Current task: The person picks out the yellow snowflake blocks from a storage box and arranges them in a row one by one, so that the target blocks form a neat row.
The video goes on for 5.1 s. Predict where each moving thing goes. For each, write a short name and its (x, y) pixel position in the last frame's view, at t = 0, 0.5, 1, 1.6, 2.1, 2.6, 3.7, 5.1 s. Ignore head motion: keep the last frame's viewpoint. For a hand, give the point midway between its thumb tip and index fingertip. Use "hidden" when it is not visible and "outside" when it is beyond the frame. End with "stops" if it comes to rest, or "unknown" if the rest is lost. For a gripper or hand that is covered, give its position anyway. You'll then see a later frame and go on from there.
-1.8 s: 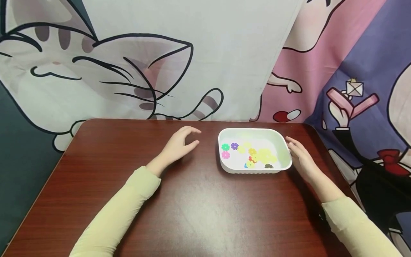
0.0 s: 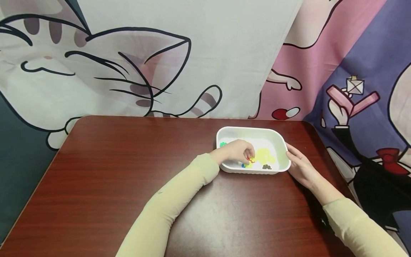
yellow snowflake block: (248, 165) (248, 163) (249, 163) (254, 154) (245, 144) (214, 141) (197, 155) (195, 155)
left hand: (251, 162) (249, 164) (249, 163) (252, 151) (242, 141) (212, 137) (194, 152) (217, 137)

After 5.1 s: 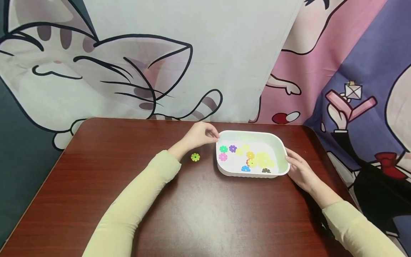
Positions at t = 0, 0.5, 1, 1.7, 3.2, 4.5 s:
yellow snowflake block: (240, 151) (240, 151) (240, 151) (240, 151) (240, 152) (227, 140)
left hand: (217, 139) (239, 141) (244, 145) (242, 149) (240, 153) (228, 143)

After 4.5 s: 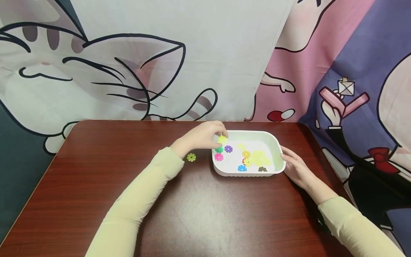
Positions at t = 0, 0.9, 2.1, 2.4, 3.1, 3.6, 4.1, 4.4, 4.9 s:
yellow snowflake block: (222, 139) (184, 153) (182, 157) stops
left hand: (224, 142) (185, 154) (183, 159) (182, 156) (196, 141) (219, 138) (242, 144) (248, 149) (251, 155)

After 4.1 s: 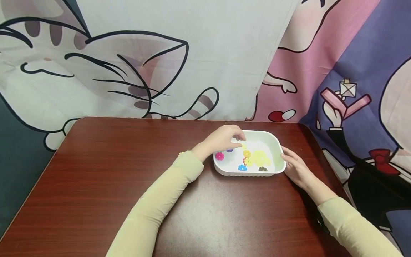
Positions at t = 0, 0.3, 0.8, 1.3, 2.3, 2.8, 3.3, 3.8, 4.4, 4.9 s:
yellow snowflake block: (248, 161) (248, 161) (248, 161) (248, 161) (249, 161) (252, 159) (250, 150) (244, 142) (218, 135) (190, 131)
left hand: (243, 143) (249, 148) (252, 155) (250, 160) (249, 161) (250, 156) (251, 146) (244, 138) (216, 131) (188, 128)

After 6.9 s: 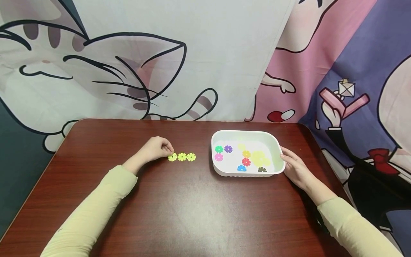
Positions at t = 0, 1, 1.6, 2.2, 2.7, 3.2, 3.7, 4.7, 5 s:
left hand: (171, 154) (171, 154) (171, 150) (187, 141) (206, 134) (228, 134) (240, 139) (244, 147) (243, 148)

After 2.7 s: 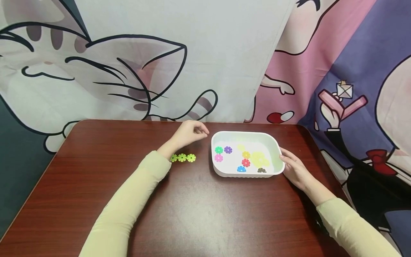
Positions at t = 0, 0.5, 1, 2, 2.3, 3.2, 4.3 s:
left hand: (206, 135) (228, 135) (239, 140) (244, 148) (243, 149) (243, 150) (243, 145)

